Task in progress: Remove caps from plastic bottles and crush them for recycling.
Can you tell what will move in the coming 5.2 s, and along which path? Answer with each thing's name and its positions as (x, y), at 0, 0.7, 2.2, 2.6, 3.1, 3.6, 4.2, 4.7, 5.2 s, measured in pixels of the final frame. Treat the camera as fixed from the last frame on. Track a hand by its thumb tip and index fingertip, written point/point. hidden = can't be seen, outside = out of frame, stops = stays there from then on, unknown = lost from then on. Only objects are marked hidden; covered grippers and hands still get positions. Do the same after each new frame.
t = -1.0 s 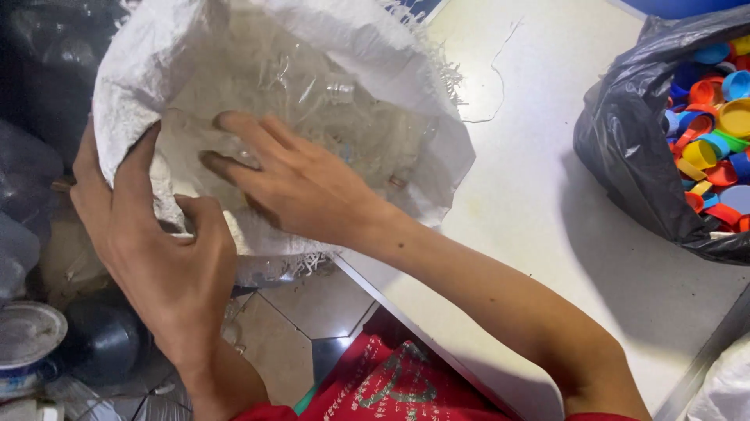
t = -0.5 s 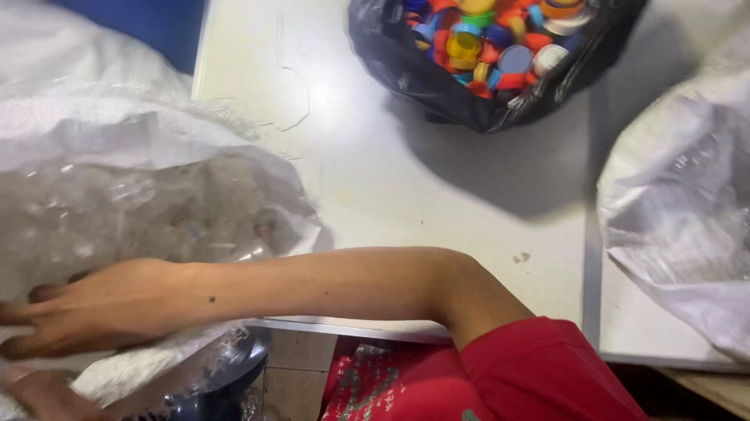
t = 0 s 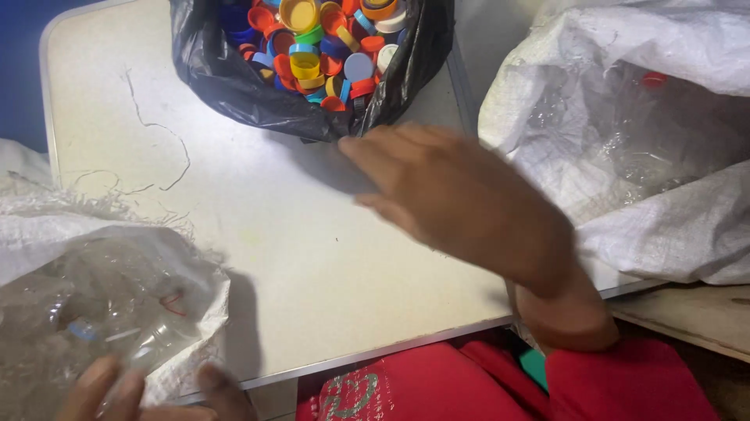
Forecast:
small clear plastic bottle: hidden hidden (332, 319) (335, 324) (294, 319) (318, 306) (333, 284) (349, 253) (347, 279)
orange bottle cap: hidden hidden (347, 291) (468, 232) hidden hidden hidden hidden hidden
left hand: (246, 343)/(192, 322) (368, 291)/(356, 247) (361, 318)/(339, 256) (350, 343)/(369, 303) (288, 299)/(298, 262) (287, 322)/(305, 301) (298, 244)/(314, 294) (252, 291)/(275, 247) (343, 246)/(329, 247)
right hand: (350, 234)/(336, 179) (664, 138)/(674, 143) (340, 310)/(356, 287) (423, 251)/(438, 209) (344, 140)/(349, 94) (341, 333)/(317, 288) (330, 298)/(335, 293) (366, 249)/(371, 304) (361, 243)/(360, 301)

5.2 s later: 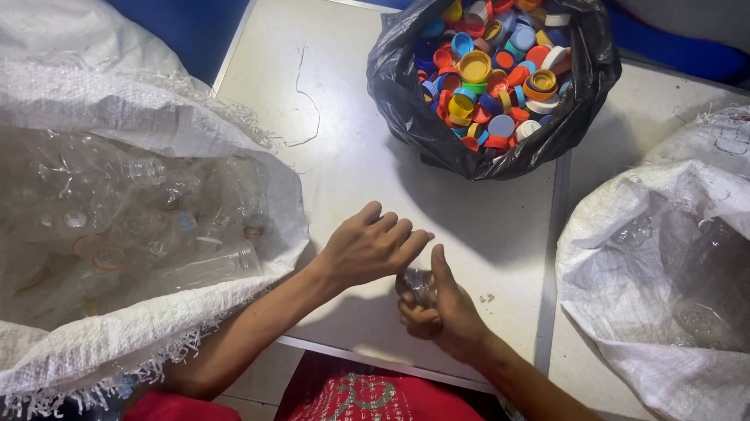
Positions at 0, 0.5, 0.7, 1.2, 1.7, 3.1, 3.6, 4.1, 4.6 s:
small clear plastic bottle: (414, 276) (426, 284) (426, 331) (412, 287) (310, 216) hidden hidden hidden hidden
crumpled clear bottle piece: hidden hidden hidden (403, 305) (372, 261) (389, 263) stops
large clear bottle with red cap: hidden hidden hidden hidden hidden hidden hidden outside (678, 259)
left hand: (423, 247)/(412, 242) (428, 306)/(419, 296) (433, 363)/(414, 347) (425, 343)/(439, 334) (391, 281)/(368, 237) (397, 274)/(393, 260) (400, 268)/(398, 256) (402, 264)/(400, 253) (411, 269)/(409, 254)
right hand: (440, 251)/(417, 300) (419, 279)/(439, 276) (418, 315)/(450, 305) (388, 292)/(419, 279) (321, 236)/(317, 197) (393, 251)/(379, 205) (657, 255)/(666, 250) outside unknown

